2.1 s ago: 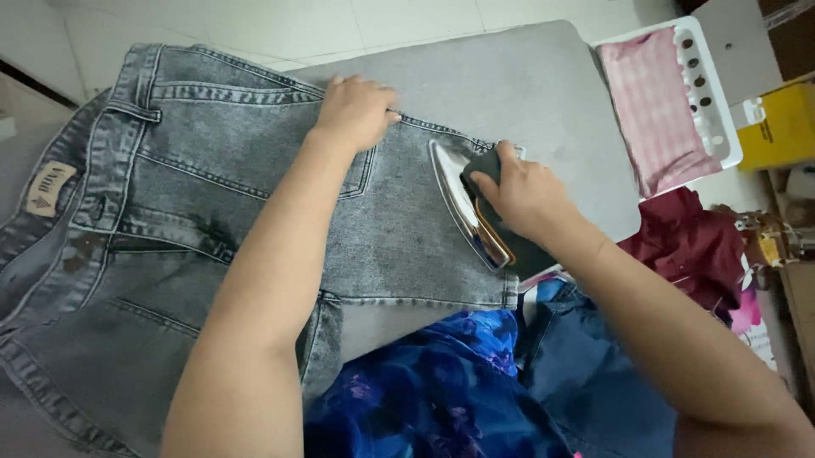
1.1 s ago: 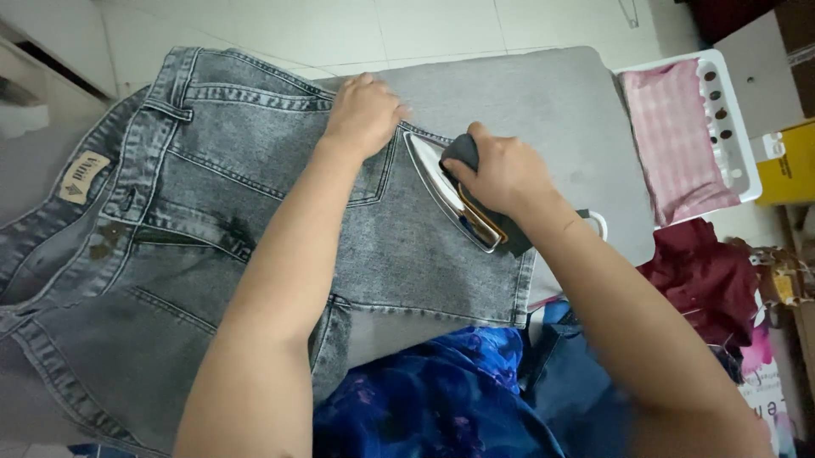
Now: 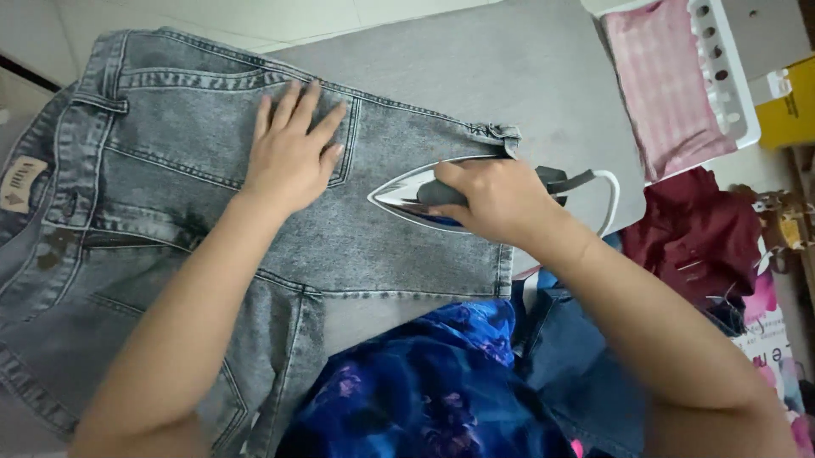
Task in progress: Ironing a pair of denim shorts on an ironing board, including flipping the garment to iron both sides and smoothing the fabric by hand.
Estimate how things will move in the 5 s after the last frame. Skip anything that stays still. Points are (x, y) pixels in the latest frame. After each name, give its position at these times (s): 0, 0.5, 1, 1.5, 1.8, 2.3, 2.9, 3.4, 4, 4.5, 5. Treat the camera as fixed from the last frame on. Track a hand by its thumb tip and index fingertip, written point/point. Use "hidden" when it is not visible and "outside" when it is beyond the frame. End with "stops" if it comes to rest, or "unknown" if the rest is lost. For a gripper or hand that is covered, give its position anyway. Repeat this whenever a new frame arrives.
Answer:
grey and chrome clothes iron: (452, 197) (461, 211) (483, 234) (475, 262) (432, 262) (391, 258) (340, 255) (293, 250) (236, 242) (168, 212) (167, 211)
left hand: (340, 145)/(344, 102) (343, 149)/(345, 108) (341, 149)/(345, 109) (327, 193)/(332, 150) (239, 224)/(259, 194) (85, 205)/(32, 182) (77, 209)/(39, 194) (71, 205)/(38, 190) (51, 202)/(40, 193) (41, 201)/(43, 187) (47, 203)/(43, 185)
right hand: (432, 209)/(451, 184) (427, 220)/(467, 209) (445, 247)/(486, 231) (446, 282)/(475, 262) (398, 285)/(430, 265) (358, 273)/(395, 256) (312, 256)/(352, 250) (259, 253)/(300, 238) (188, 234)/(228, 189) (92, 193)/(154, 169) (117, 203)/(160, 181)

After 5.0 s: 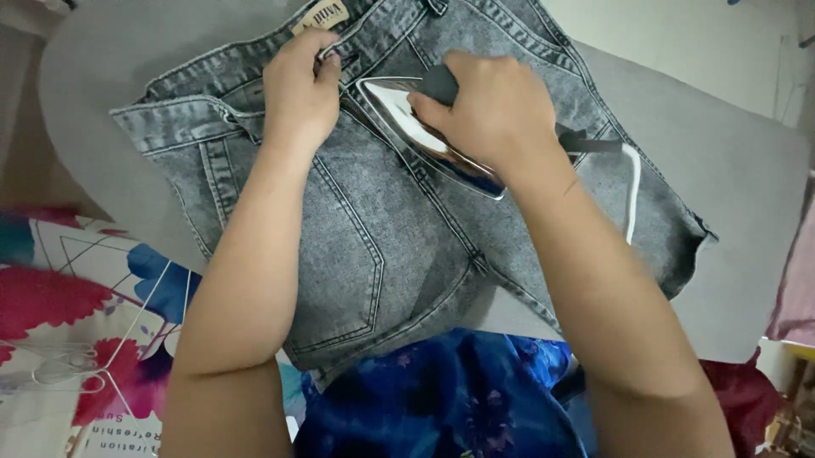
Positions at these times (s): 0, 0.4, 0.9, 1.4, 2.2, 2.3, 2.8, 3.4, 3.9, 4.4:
grey and chrome clothes iron: (446, 130) (450, 138) (473, 173) (456, 180) (571, 243) (568, 239) (542, 170) (568, 108) (590, 119) (524, 99)
right hand: (416, 98)/(460, 101) (424, 101)/(465, 109) (456, 154)/(494, 160) (432, 165)/(464, 165) (561, 243)/(588, 228) (559, 237)/(589, 223) (530, 140)/(568, 137) (566, 41)/(605, 57) (597, 52)/(632, 75) (506, 71)/(539, 52)

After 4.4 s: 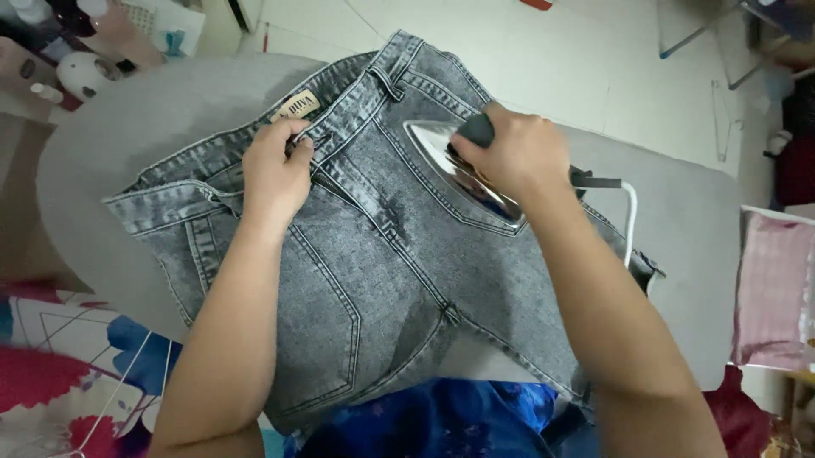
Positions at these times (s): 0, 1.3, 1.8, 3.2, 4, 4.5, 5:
grey and chrome clothes iron: (478, 165) (460, 122) (493, 130) (390, 143) (372, 158) (377, 166) (389, 182)
left hand: (303, 136)/(305, 124) (307, 136)/(307, 124) (306, 138)/(308, 124) (304, 142)/(305, 123) (300, 151)/(282, 130) (286, 149)/(282, 130) (287, 151)/(276, 130)
right hand: (459, 144)/(485, 127) (442, 63)/(479, 73) (488, 65)/(521, 80) (354, 100)/(396, 93) (341, 141)/(374, 126) (343, 147)/(381, 136) (359, 167)/(388, 146)

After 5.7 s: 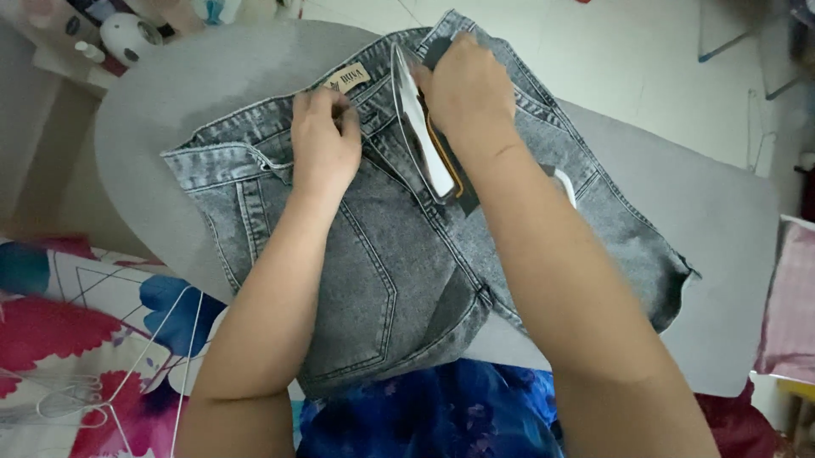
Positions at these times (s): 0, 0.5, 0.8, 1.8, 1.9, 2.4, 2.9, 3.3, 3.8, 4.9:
grey and chrome clothes iron: (436, 127) (434, 153) (442, 170) (481, 218) (498, 240) (542, 276) (641, 352) (652, 318) (639, 274) (594, 206)
left hand: (350, 108)/(350, 108) (335, 114)/(347, 106) (313, 104)/(326, 96) (328, 96)/(334, 85) (330, 96)/(336, 83) (392, 125)/(403, 118) (530, 273)/(538, 218) (521, 295)/(539, 222) (525, 296)/(539, 222) (517, 134)/(508, 90)
right hand: (414, 67)/(463, 53) (398, 97)/(433, 106) (414, 138)/(441, 138) (467, 199)/(484, 171) (488, 232)/(503, 203) (530, 269)/(539, 239) (629, 361)/(633, 341) (643, 297)/(665, 300) (639, 247)/(663, 239) (586, 187)/(602, 172)

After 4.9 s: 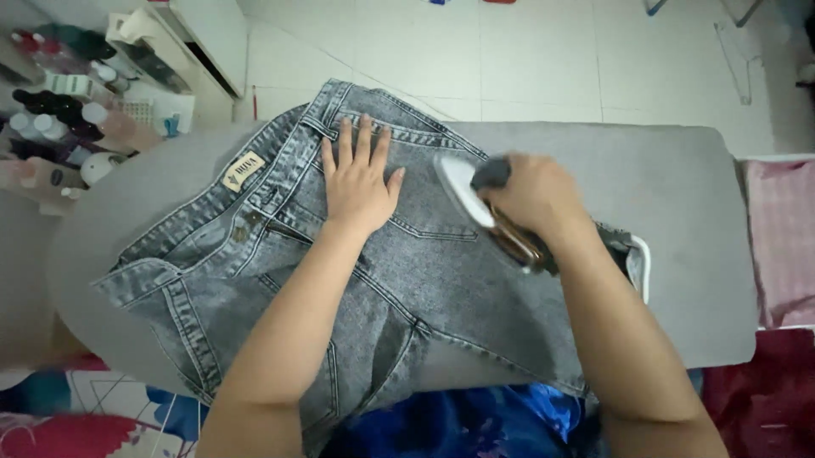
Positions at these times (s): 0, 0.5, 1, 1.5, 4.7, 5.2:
grey and chrome clothes iron: (499, 210) (560, 241) (641, 365) (735, 416) hidden hidden
left hand: (403, 167)/(386, 130) (412, 170)/(391, 131) (493, 222)/(497, 182) (558, 250)/(564, 206) (324, 390)/(326, 367) (259, 249)/(220, 220)
right hand: (482, 196)/(500, 176) (538, 204)/(560, 197) (624, 349)/(627, 332) (709, 405)/(725, 407) unknown

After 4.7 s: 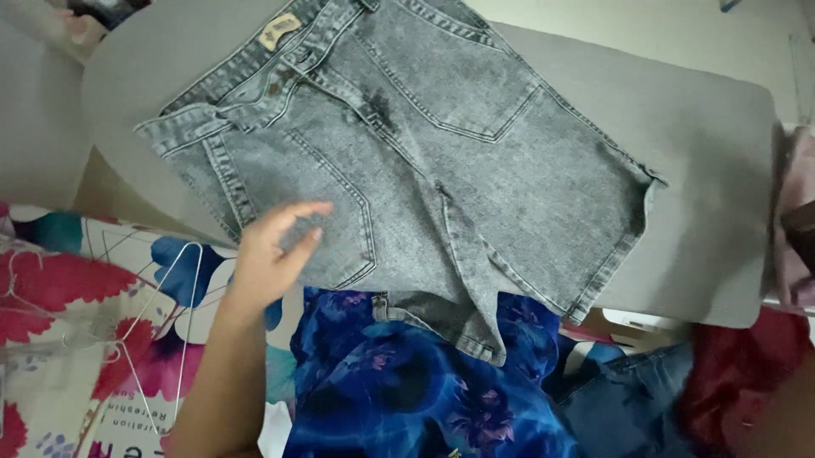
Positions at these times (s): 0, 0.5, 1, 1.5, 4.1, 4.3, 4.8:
grey denim shorts: (410, 163) (410, 163) (404, 165) (396, 159) (394, 86) (373, 141) (389, 135)
left hand: (321, 230)/(328, 208) (284, 97)/(253, 63) (200, 148)/(168, 136) (87, 61)/(36, 57) unknown

